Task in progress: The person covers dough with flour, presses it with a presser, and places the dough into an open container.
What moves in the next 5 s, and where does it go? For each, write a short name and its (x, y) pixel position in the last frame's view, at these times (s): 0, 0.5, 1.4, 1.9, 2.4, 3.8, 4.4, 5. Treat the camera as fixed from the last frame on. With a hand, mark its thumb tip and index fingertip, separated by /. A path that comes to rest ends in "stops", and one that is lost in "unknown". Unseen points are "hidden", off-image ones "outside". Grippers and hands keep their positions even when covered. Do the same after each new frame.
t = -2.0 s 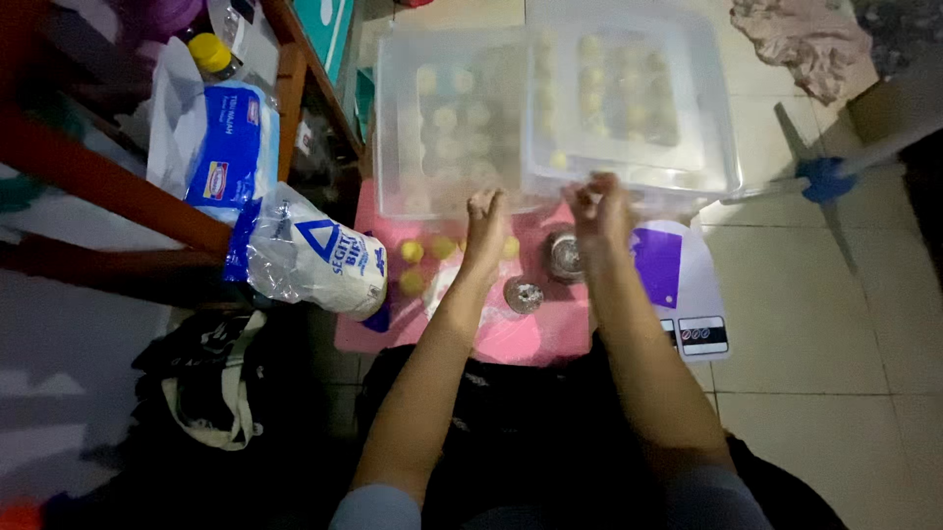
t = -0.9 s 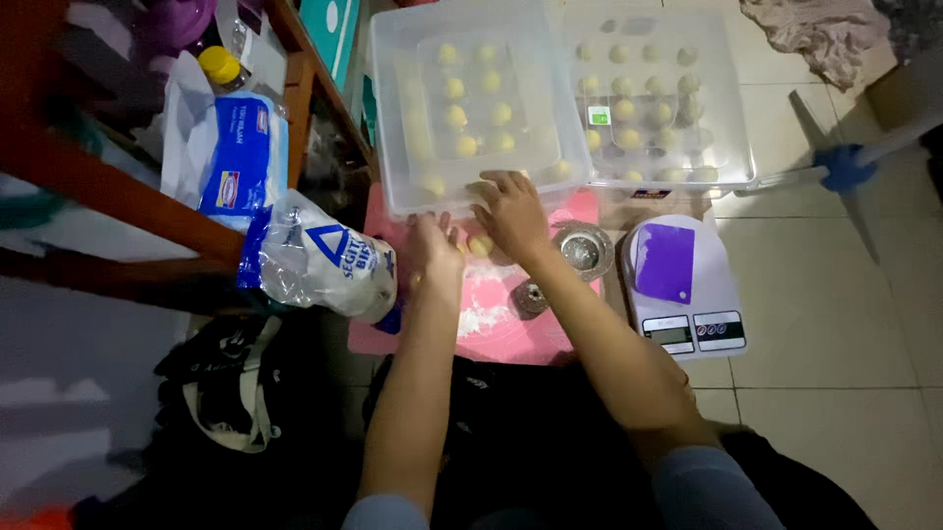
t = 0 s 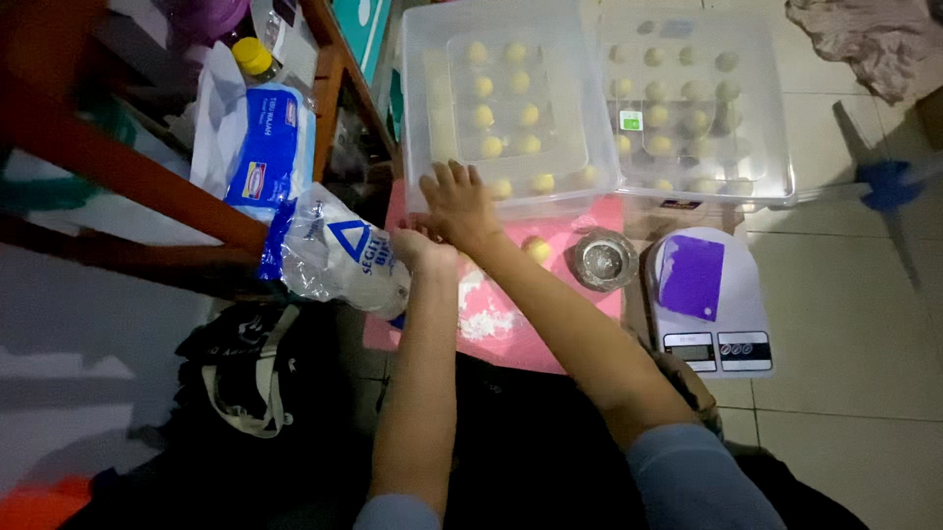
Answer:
clear plastic container of dough balls: (508, 112) (508, 112) (501, 112) (510, 137) stops
clear plastic lid: (508, 100) (509, 100) (791, 70) (714, 126) (709, 107) (713, 137) stops
left hand: (408, 210)/(421, 205) (420, 213)/(423, 198) (434, 201)/(423, 202) (399, 190)/(386, 181) (403, 181)/(398, 166) (394, 174)/(385, 157) (410, 172)/(411, 151) (423, 171)/(428, 151)
right hand: (413, 215)/(425, 182) (412, 179)/(404, 155) (927, 176)/(924, 167) (808, 215)/(794, 210) (814, 204)/(832, 210) (485, 302)/(472, 292) (577, 256)/(583, 256) (530, 290)/(538, 292)

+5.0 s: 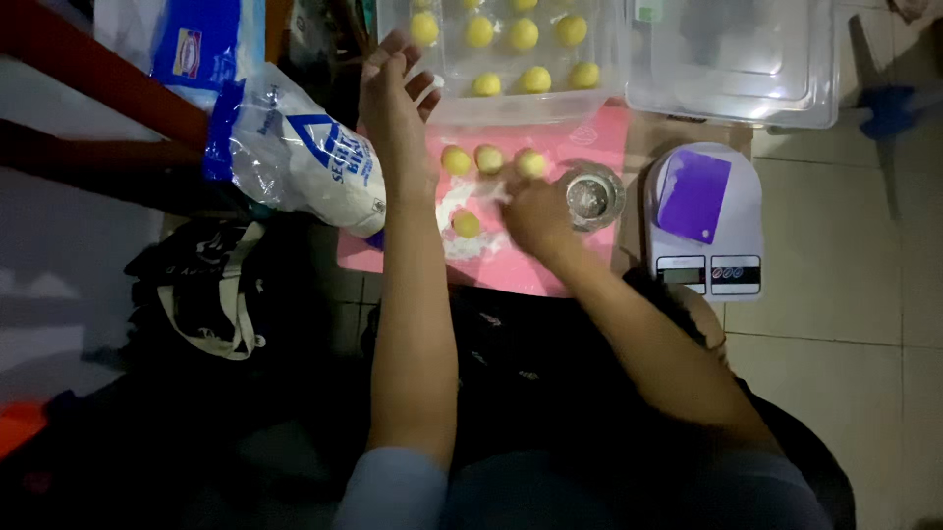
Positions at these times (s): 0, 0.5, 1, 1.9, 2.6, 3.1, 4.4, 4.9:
yellow dough piece: (466, 224) (478, 221) (464, 249) (486, 219) hidden hidden (582, 181) (581, 200)
left hand: (396, 61)/(402, 35) (398, 63)/(402, 38) (393, 62)/(401, 38) (465, 61)/(491, 60) (437, 95)/(451, 75) (457, 60)/(469, 52) (510, 49)/(512, 44) (571, 137)/(552, 147)
right hand: (515, 215)/(524, 218) (472, 226)/(475, 209) (479, 237)/(479, 235) (491, 225)/(471, 208) (490, 245)/(484, 237) (475, 250)/(468, 234) (565, 191)/(573, 168) (593, 201)/(582, 189)

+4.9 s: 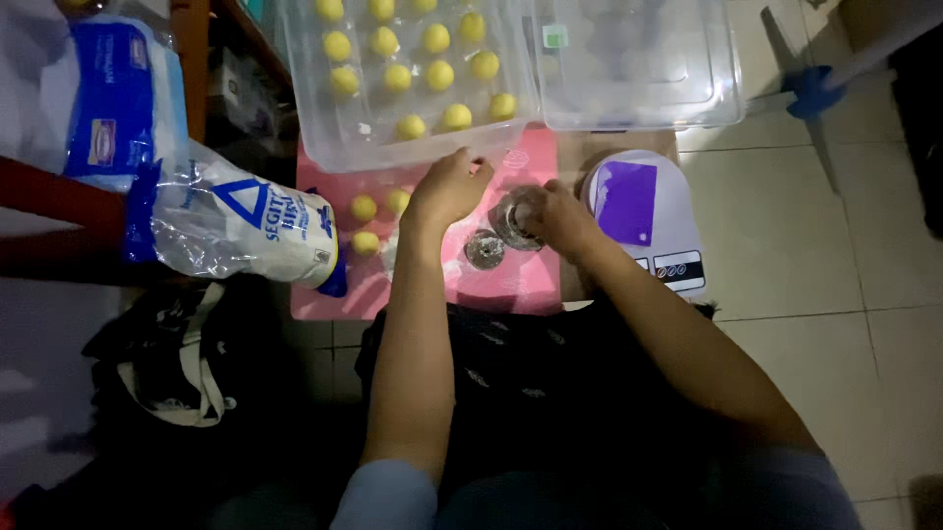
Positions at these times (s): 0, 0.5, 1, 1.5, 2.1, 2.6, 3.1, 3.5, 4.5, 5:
small metal presser: (483, 249) (483, 249) (479, 234) (529, 206) (525, 211) (523, 211) (524, 211) (524, 215) (525, 214) (579, 136)
left hand: (492, 160)/(479, 171) (488, 162)/(471, 160) (475, 158)/(465, 161) (480, 157)/(468, 158) (483, 160)/(471, 161) (485, 164)/(468, 166) (484, 168)/(468, 165) (480, 167)/(467, 166) (477, 176)/(467, 178) (475, 173)/(464, 173)
right hand: (533, 214)/(521, 204) (521, 220)/(505, 210) (479, 248)/(486, 223) (534, 222)/(523, 187) (538, 221)/(521, 195) (534, 230)/(519, 197) (531, 226)/(523, 198) (531, 230)/(521, 200) (531, 224)/(519, 197) (566, 154)/(575, 117)

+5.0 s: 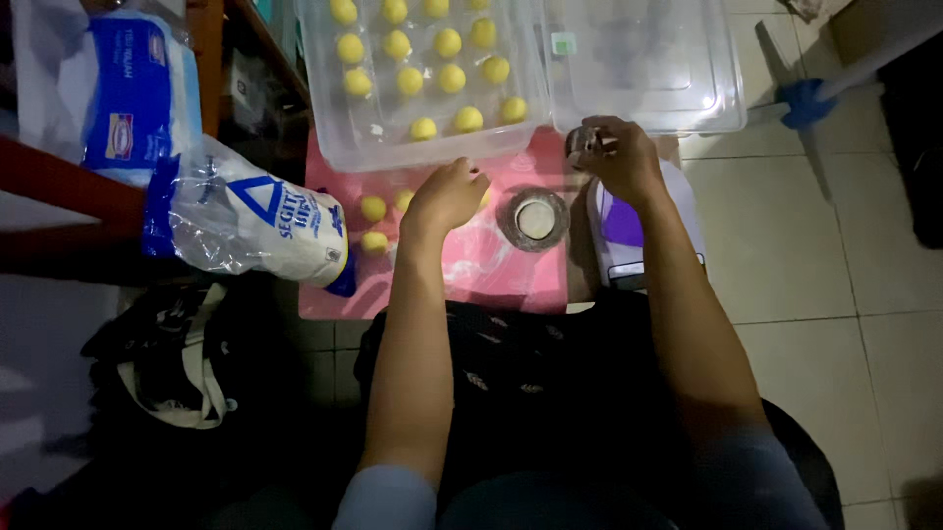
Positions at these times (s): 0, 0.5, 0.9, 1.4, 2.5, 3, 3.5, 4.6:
small metal presser: (586, 144) (564, 164) (543, 187) (528, 216) (560, 182) stops
yellow dough piece: (535, 219) (535, 219) (535, 219) (535, 219) (535, 219) (534, 222) (534, 223) (515, 209)
left hand: (486, 178)/(474, 178) (489, 175)/(478, 175) (483, 173)/(475, 173) (480, 178)/(479, 186) (485, 178)/(478, 177) (492, 183)/(481, 179) (495, 225)/(492, 227) (505, 213)/(494, 218)
right hand: (573, 162)/(583, 126) (553, 182)/(555, 152) (533, 210)/(536, 171) (536, 231)/(531, 196) (553, 204)/(535, 208) (558, 224)/(542, 221) (546, 232)/(538, 228) (508, 225)/(518, 204)

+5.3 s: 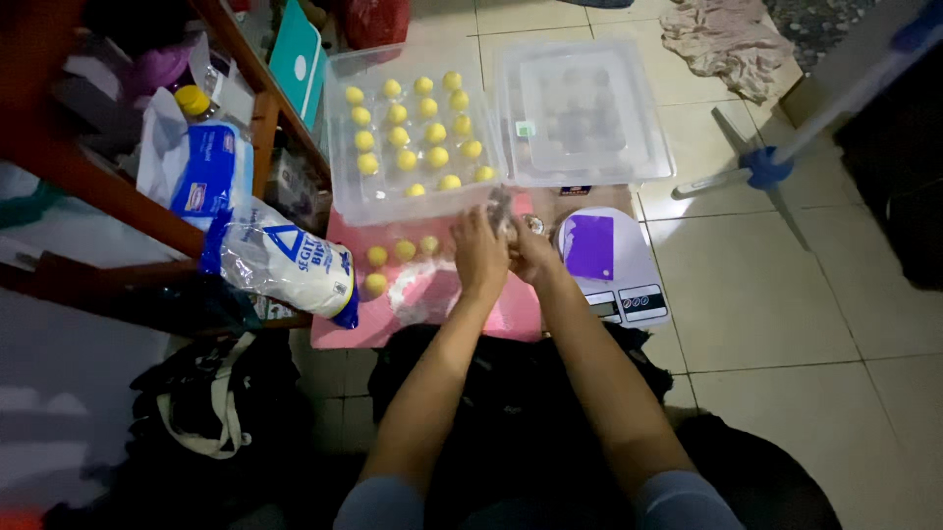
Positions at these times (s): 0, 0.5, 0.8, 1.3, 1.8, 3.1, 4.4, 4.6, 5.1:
round metal dough mold: (501, 215) (510, 275) stops
yellow dough piece: (509, 231) (514, 207) (512, 197) (484, 189) (473, 185) (485, 191) (479, 198) (480, 193) (409, 164)
left hand: (501, 226)/(478, 210) (508, 276)/(494, 263) (483, 235)/(477, 228) (495, 201)/(476, 188) (487, 195)/(464, 194) (456, 168)/(460, 176) (457, 169)/(492, 197) (446, 164)/(480, 200) (286, 194)/(314, 175)
right hand: (512, 214)/(507, 233) (513, 206)/(509, 214) (520, 196)/(510, 207) (496, 191)/(481, 200) (490, 186)/(480, 193) (504, 149)/(490, 194) (483, 198)/(483, 189) (482, 198)/(485, 181) (412, 169)/(413, 152)

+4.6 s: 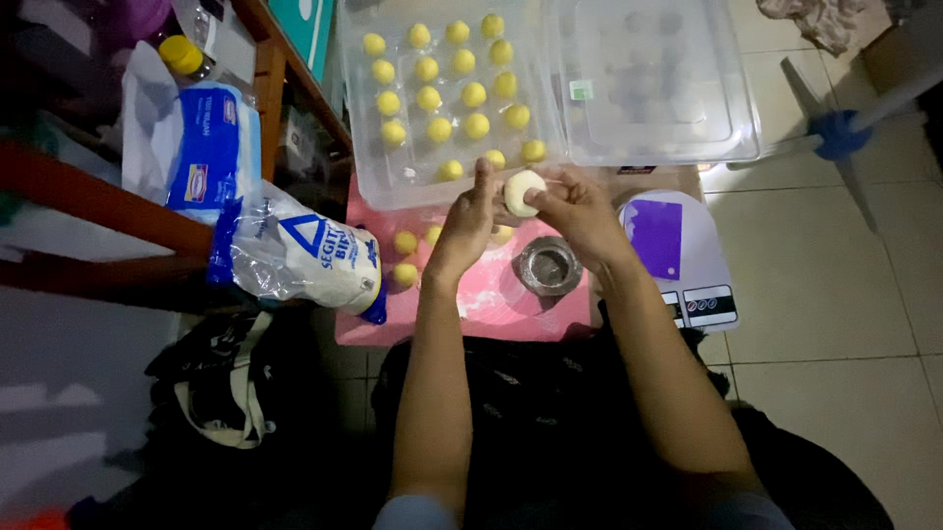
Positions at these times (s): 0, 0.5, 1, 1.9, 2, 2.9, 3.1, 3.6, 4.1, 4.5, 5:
yellow dough piece: (523, 193) (431, 145) (410, 179) (389, 169) stops
yellow dough piece: (405, 274) (405, 274) (405, 274) (405, 274) (405, 274) (417, 275) (431, 252) (438, 255) (439, 253) (446, 255) (446, 261)
left hand: (483, 156)/(516, 191) (287, 190)/(319, 162) (269, 196)/(303, 168) (276, 191)/(305, 164) (275, 191)/(306, 164) (289, 178)/(319, 154) (287, 177)/(316, 155) (291, 178)/(322, 152) (294, 178)/(323, 152) (295, 176)/(325, 151) (301, 176)/(331, 150)
right hand: (521, 193)/(524, 169) (434, 148)/(434, 125) (410, 170)/(407, 159) (438, 273)/(442, 269) (436, 277)/(433, 269) (437, 296)/(430, 280) (443, 280)/(431, 260) (449, 265)/(437, 260) (458, 261)/(435, 249) (449, 265)/(447, 259) (450, 267)/(443, 270)

